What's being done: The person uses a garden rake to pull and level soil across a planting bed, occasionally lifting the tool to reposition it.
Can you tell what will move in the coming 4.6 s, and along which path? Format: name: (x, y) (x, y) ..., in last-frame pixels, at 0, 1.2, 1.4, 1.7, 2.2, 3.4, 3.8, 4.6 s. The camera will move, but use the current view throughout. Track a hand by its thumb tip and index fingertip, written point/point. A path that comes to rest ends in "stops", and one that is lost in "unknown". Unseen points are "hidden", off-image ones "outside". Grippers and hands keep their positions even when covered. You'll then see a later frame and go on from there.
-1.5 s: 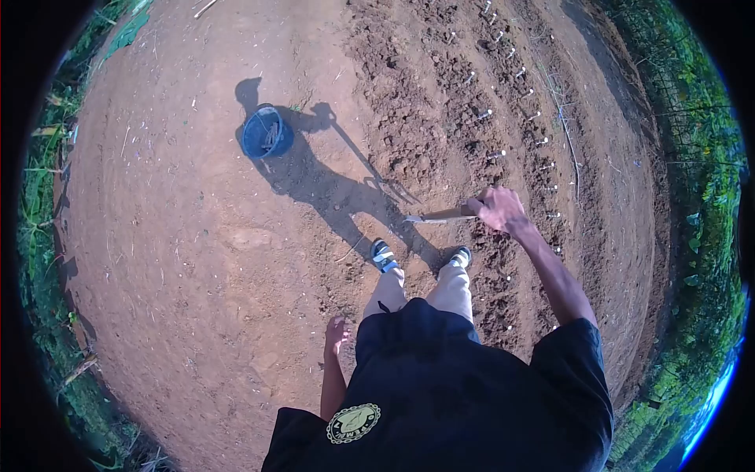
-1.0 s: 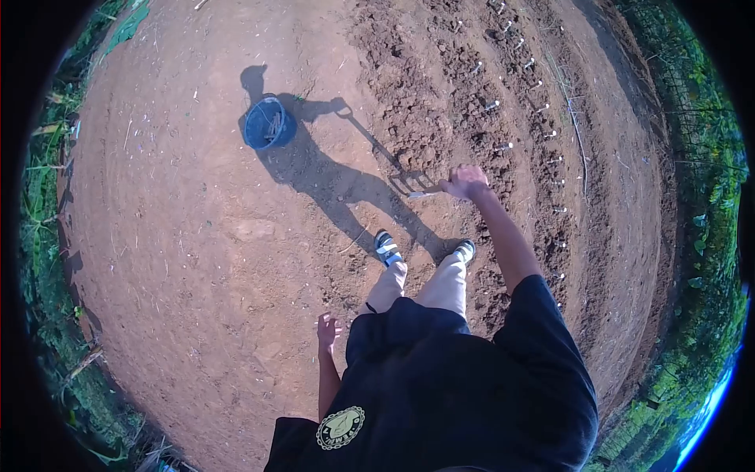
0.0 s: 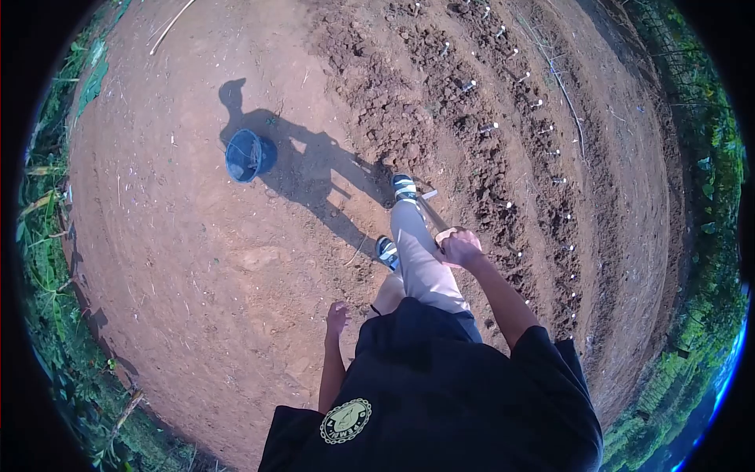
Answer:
garden fork with D-handle: (432, 215) (438, 223) (436, 233) (428, 239) (443, 233) (470, 252) (476, 253) (473, 222)
left hand: (345, 307)/(343, 303) (355, 310)/(354, 304) (384, 289)/(383, 283) (406, 290)/(405, 281) (377, 314)/(367, 304) (423, 355)/(411, 352) (447, 327)/(436, 321) (487, 252)/(484, 241)
right hand: (437, 251)/(450, 247) (451, 280)/(460, 279) (452, 304)/(458, 307) (449, 307)/(452, 309) (461, 305)/(467, 304) (477, 264)/(478, 249) (484, 261)/(481, 249) (493, 255)/(490, 247)

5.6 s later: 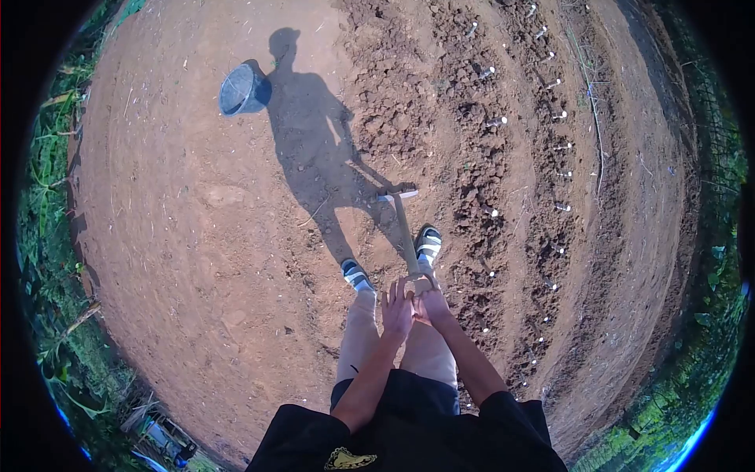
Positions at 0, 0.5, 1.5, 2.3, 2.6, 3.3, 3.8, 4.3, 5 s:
garden fork with D-handle: (405, 231) (393, 249) (403, 250) (329, 312) (348, 253) (355, 283) (370, 285) (387, 238) (379, 264)
left hand: (414, 307)/(409, 292) (379, 336)/(382, 323) (388, 313)/(384, 306) (268, 345)/(260, 334) (276, 394)/(258, 384) (252, 346)/(235, 335) (281, 342)/(270, 331) (270, 286)/(255, 273) (267, 368)/(255, 357)
right hand: (416, 316)/(420, 305) (390, 340)/(392, 338) (402, 331)/(402, 330) (362, 344)/(394, 332) (351, 241)/(380, 235) (358, 294)/(383, 285) (365, 312)/(384, 306) (378, 269)/(394, 266) (376, 280)/(395, 272)

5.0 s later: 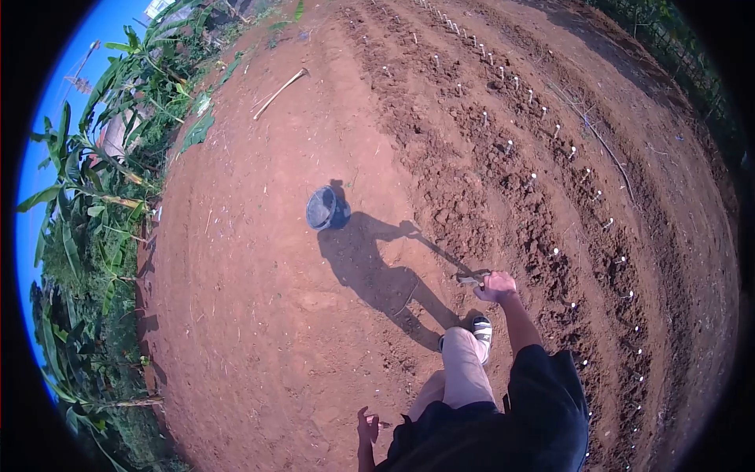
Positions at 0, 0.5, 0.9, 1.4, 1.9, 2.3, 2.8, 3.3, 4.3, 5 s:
garden fork with D-handle: (475, 280) (491, 323) (487, 330) (494, 314) (490, 309) (491, 321) (485, 312) (478, 328) (467, 304) (465, 312)
left hand: (377, 418)/(365, 409) (403, 417)/(396, 409) (401, 434)/(397, 429) (398, 432)/(393, 427) (386, 421)/(378, 415) (380, 439)/(369, 432) (377, 414)/(369, 407) (393, 410)/(385, 404) (365, 414)/(358, 410) (380, 411)/(373, 406)
right hand: (476, 291)/(489, 285) (493, 391)/(501, 390) (499, 394)/(502, 398) (501, 375)/(509, 377) (495, 280)/(516, 275) (503, 314)/(523, 318) (476, 295)/(498, 291) (485, 320)/(504, 317) (473, 291)/(491, 292) (470, 312)/(489, 312)

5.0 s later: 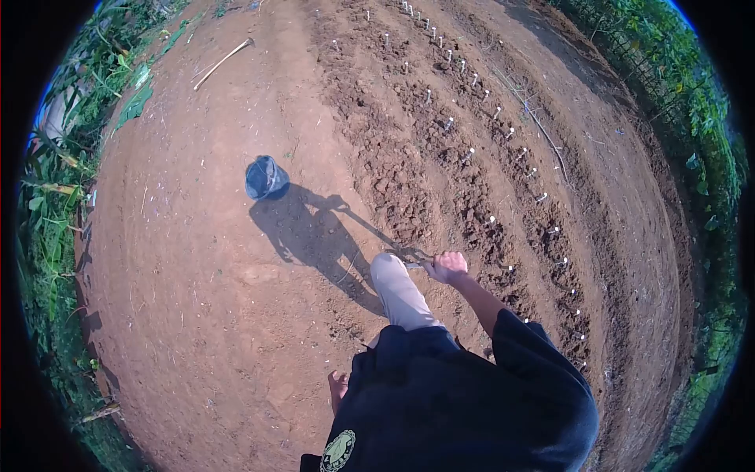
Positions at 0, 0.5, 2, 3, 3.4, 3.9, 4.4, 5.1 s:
garden fork with D-handle: (420, 265) (423, 265) (396, 257) (434, 313) (431, 312) (444, 296) (443, 338) (439, 326)
left hand: (343, 375)/(334, 371) (354, 375)/(345, 371) (325, 385)/(316, 383) (351, 412)/(343, 406) (347, 439)/(342, 433) (351, 416)/(345, 409) (343, 406)/(339, 400) (342, 373)/(336, 366)
right hand: (425, 264)/(441, 265) (423, 280)/(437, 278) (392, 261)/(405, 258) (447, 380)/(448, 378) (444, 380)/(446, 379) (453, 293)/(464, 293) (450, 337)/(468, 338) (444, 346)/(454, 344)

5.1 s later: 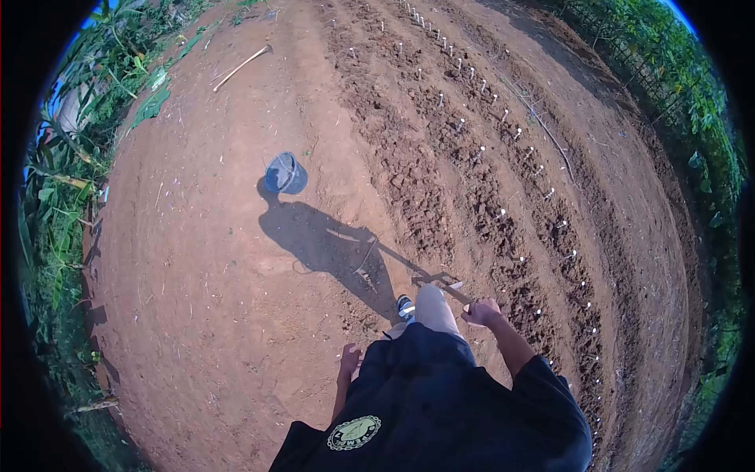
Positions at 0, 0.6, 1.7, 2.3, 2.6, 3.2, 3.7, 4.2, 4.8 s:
garden fork with D-handle: (458, 295) (457, 282) (460, 280) (463, 288) (465, 297) (468, 309) (455, 330) (466, 321) (493, 328)
left hand: (358, 351)/(352, 345) (356, 351)/(352, 349) (351, 335)/(345, 329) (348, 392)/(344, 386) (362, 393)/(357, 388) (386, 408)/(381, 405) (408, 369)/(403, 363) (396, 394)/(389, 385) (356, 387)/(349, 379)
right hand: (463, 313)/(473, 314) (456, 297)/(467, 297) (461, 303)/(469, 305) (465, 308)/(472, 311) (468, 331)/(474, 332) (482, 362)/(487, 362) (473, 382)/(477, 386) (479, 373)/(483, 376) (517, 327)/(532, 331)

